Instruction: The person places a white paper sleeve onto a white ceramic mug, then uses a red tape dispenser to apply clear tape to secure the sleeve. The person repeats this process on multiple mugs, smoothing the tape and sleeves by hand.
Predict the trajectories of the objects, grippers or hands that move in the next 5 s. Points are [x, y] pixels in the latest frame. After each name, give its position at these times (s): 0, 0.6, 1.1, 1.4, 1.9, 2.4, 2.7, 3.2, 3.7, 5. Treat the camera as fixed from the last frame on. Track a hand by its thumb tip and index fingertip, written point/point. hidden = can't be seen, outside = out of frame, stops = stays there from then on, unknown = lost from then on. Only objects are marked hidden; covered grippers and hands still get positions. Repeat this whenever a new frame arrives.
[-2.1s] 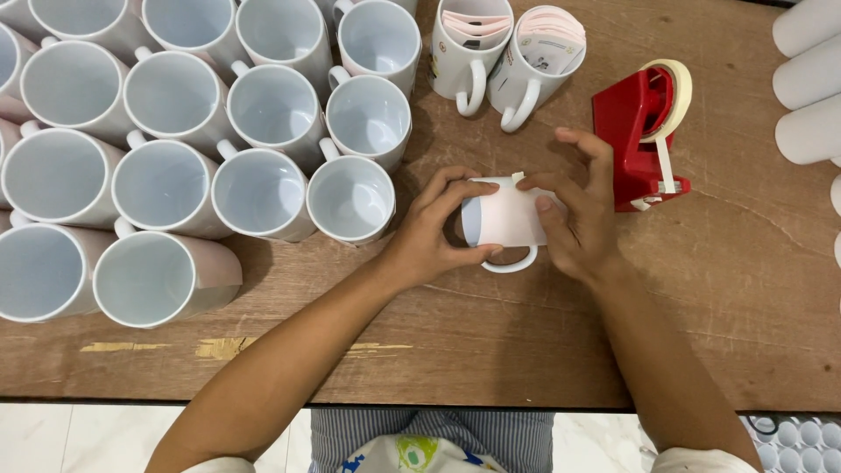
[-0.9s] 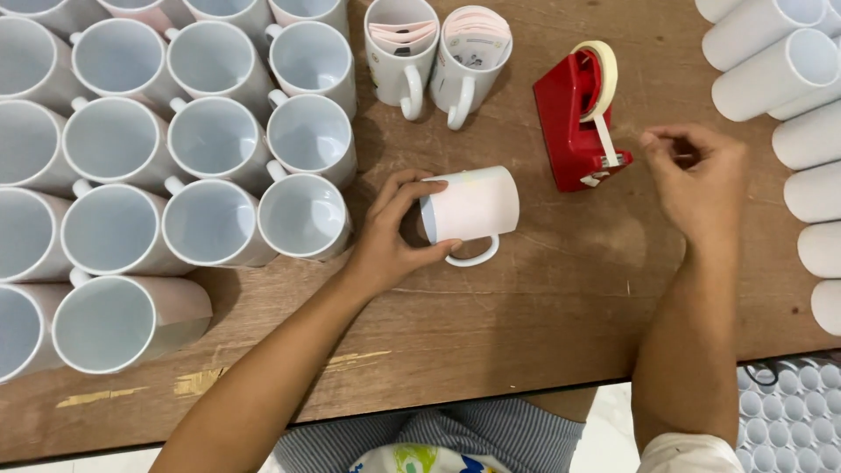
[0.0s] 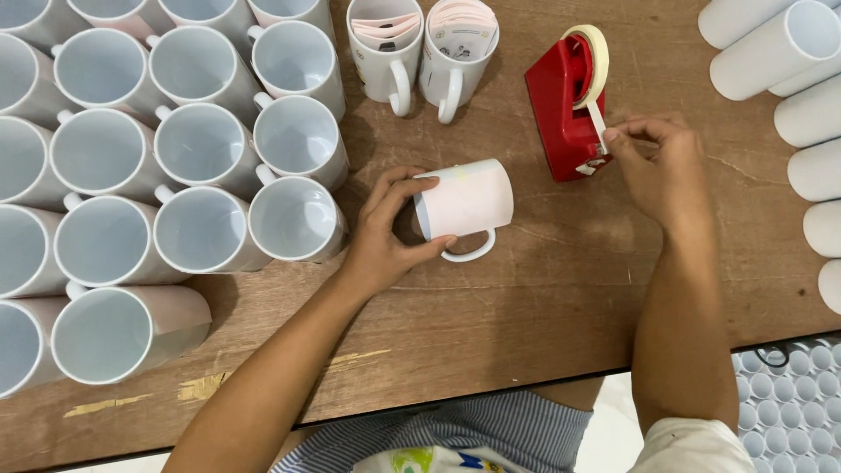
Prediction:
small piece of tape: [602, 131] [615, 138] [610, 159] [608, 163] [610, 160] [612, 161] [616, 162] [636, 157] [503, 221] [472, 230]
right hand: [608, 133]/[607, 132] [619, 126]/[614, 133] [611, 154]/[610, 152] [613, 162]/[611, 160] [611, 163]/[612, 159] [612, 164]/[615, 161] [617, 166]/[620, 162] [632, 158]/[638, 151] [504, 239]/[505, 213] [479, 240]/[519, 198]

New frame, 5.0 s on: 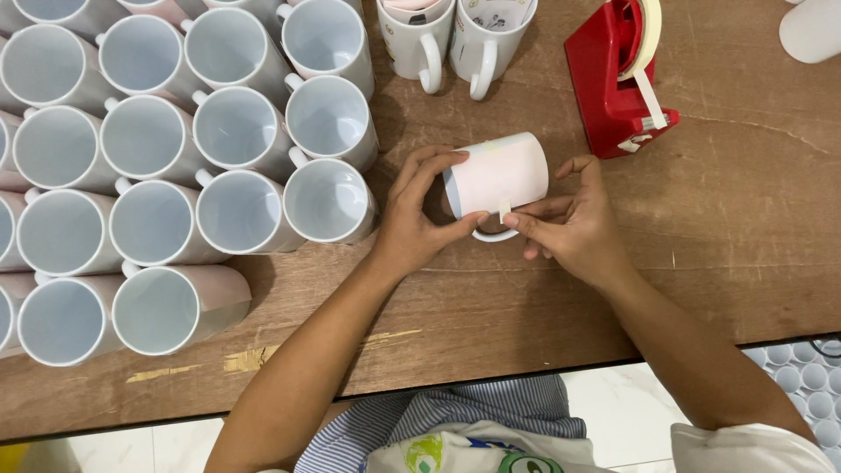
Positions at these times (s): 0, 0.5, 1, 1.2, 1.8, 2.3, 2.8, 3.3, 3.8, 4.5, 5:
white mug with taped paper sleeve: [497, 176] [497, 175] [495, 177] [496, 177] [493, 172] [496, 160] [509, 177] [484, 147] [481, 148] [481, 152] [481, 155]
small piece of tape: [505, 210] [502, 213] [502, 214] [500, 213] [497, 200] [494, 175] [513, 204] [491, 158] [490, 161] [490, 166] [490, 172]
left hand: [487, 218]/[466, 155] [486, 218]/[464, 155] [485, 220]/[463, 157] [483, 220]/[463, 156] [483, 208]/[429, 138] [469, 198]/[426, 146] [502, 209]/[479, 153] [478, 168]/[455, 144] [482, 180]/[461, 148] [484, 178]/[461, 143] [478, 179]/[467, 148]
right hand: [512, 221]/[555, 176] [511, 215]/[560, 178] [509, 212]/[564, 182] [510, 213]/[562, 184] [502, 211]/[554, 172] [515, 184]/[547, 173] [525, 196]/[553, 163] [506, 163]/[525, 131] [490, 173]/[519, 127] [502, 179]/[521, 145] [499, 174]/[524, 148]

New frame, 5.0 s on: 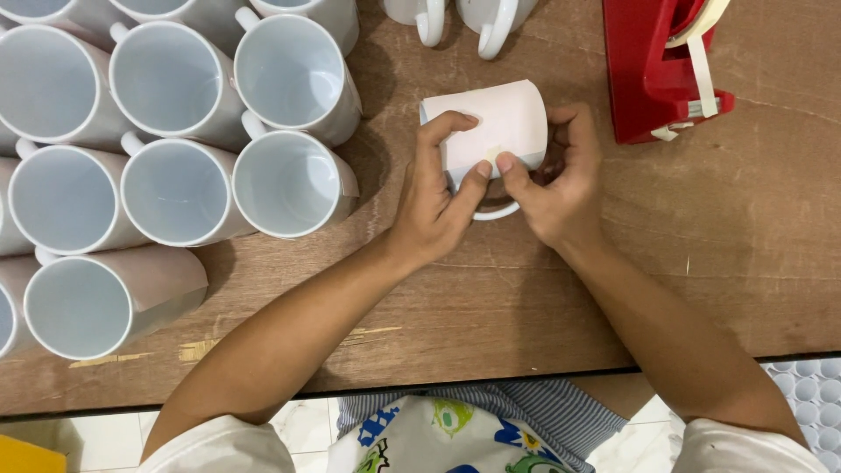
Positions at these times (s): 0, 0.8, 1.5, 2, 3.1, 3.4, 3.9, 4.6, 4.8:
white mug with taped paper sleeve: [484, 134] [505, 152] [499, 148] [517, 146] [510, 157] [510, 156] [494, 151] stops
left hand: [478, 164]/[466, 125] [490, 185]/[484, 143] [491, 183]/[485, 140] [498, 197]/[525, 195] [488, 201]/[496, 177] [493, 208]/[497, 188] [468, 161]/[455, 113] [479, 172]/[482, 136] [480, 173]/[481, 136]
right hand: [504, 159]/[538, 128] [538, 126]/[592, 105] [509, 162]/[589, 113] [600, 150]/[570, 70] [509, 199]/[600, 83] [500, 213]/[617, 83] [496, 186]/[561, 118] [510, 172]/[581, 75] [507, 185]/[588, 76]

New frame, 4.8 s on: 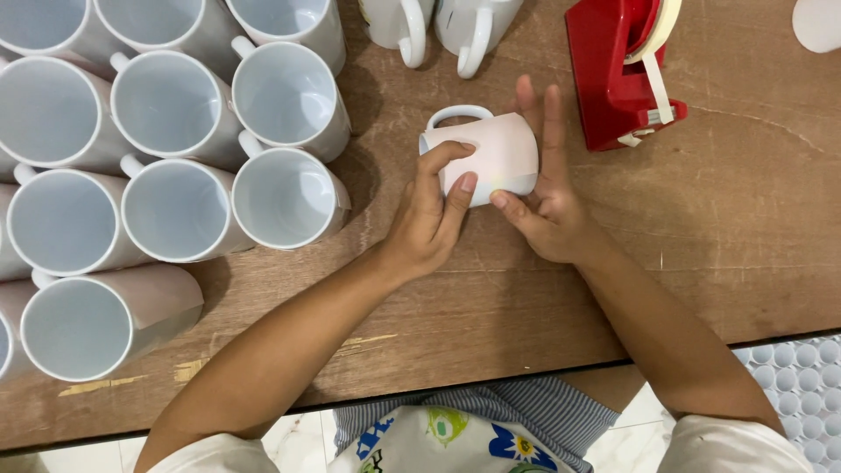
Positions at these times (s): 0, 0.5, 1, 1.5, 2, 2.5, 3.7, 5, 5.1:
white mug with taped paper sleeve: [481, 159] [482, 159] [492, 168] [486, 171] [486, 175] [489, 174] [488, 177] [481, 161] [492, 157]
left hand: [465, 182]/[464, 148] [465, 181]/[459, 141] [487, 208]/[493, 179] [465, 186]/[463, 147] [464, 185]/[464, 151] [466, 184]/[465, 149] [475, 192]/[469, 151] [481, 189]/[441, 128] [495, 186]/[466, 128]
right hand: [490, 192]/[556, 92] [490, 197]/[548, 91] [516, 170]/[543, 88] [491, 203]/[548, 101] [497, 196]/[550, 105] [488, 198]/[556, 107] [509, 178]/[554, 113] [480, 263]/[506, 185] [471, 257]/[495, 186]

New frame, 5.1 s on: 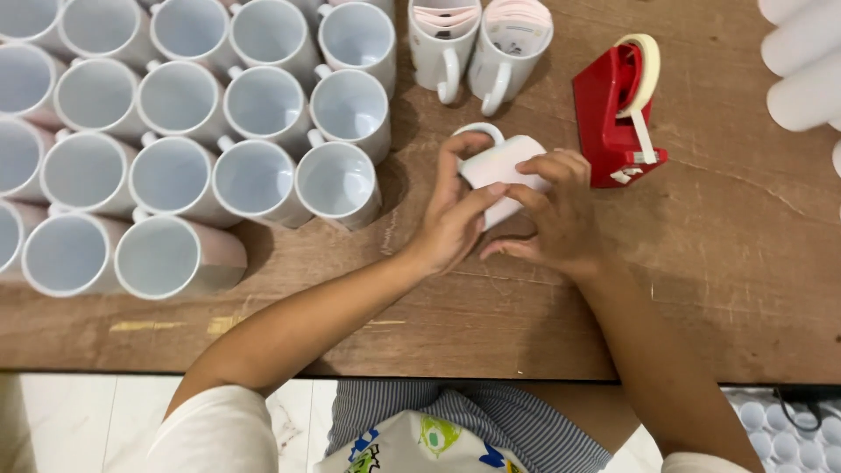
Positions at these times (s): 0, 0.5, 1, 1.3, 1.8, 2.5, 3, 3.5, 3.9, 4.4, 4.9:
white mug with taped paper sleeve: [505, 177] [521, 224] [431, 274] [403, 280] [310, 253] [280, 243] [256, 248] stops
plain white ceramic mug: [806, 95] [806, 95] [806, 95] [806, 95] [806, 95] [806, 95] [806, 95] [806, 95] [806, 95] outside outside
left hand: [502, 182]/[484, 139] [524, 274]/[511, 234] [371, 370]/[361, 360] [361, 377]/[344, 355] [272, 370]/[246, 337] [262, 358]/[226, 317] [382, 354]/[383, 336] [661, 280]/[663, 248] [763, 213]/[761, 194] [764, 212]/[762, 198] [757, 205]/[756, 200]
right hand: [479, 251]/[503, 187] [496, 259]/[516, 203] [410, 332]/[420, 246] [385, 342]/[399, 248] [284, 326]/[294, 233] [248, 315]/[267, 229] [375, 310]/[374, 245] [656, 256]/[668, 229] [765, 183]/[808, 150] [796, 115]/outside [830, 112]/outside

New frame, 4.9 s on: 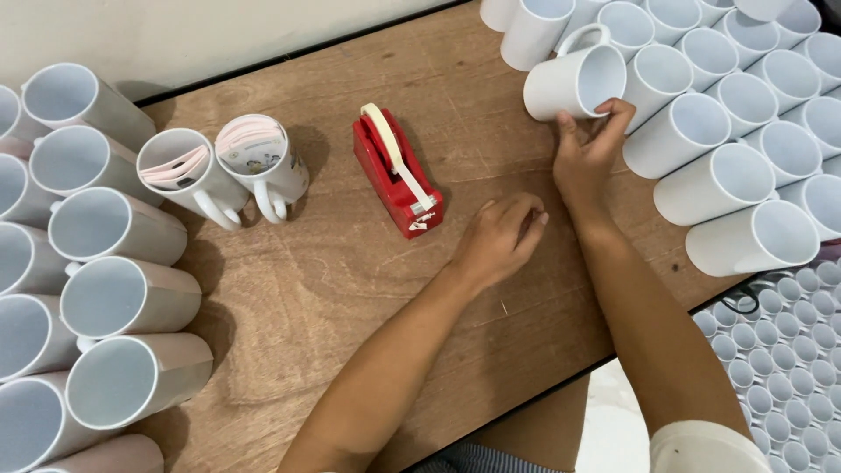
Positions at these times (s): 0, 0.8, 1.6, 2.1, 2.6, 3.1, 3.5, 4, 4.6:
plain white ceramic mug: [574, 83] [318, 435] [168, 420] [159, 390] [121, 387] [93, 387] [106, 388] [93, 396] [166, 351]
pale pink paper sleeve: hidden hidden hidden hidden hidden [140, 157] [109, 163] [217, 281] [289, 321]
left hand: [542, 214]/[542, 207] outside/[321, 348] [316, 379]/[300, 329] [318, 352]/[312, 322] [292, 334]/[285, 318] [282, 334]/[287, 313] [284, 334]/[288, 315] [253, 332]/[281, 320] [269, 322]/[287, 309]
right hand: [560, 111]/[594, 117] [385, 287]/[361, 282] [356, 367]/[340, 279] [337, 344]/[343, 251] [186, 219]/[171, 205] [157, 151]/[130, 143] [120, 151]/[75, 110] [243, 284]/[220, 292] [279, 353]/[277, 324]

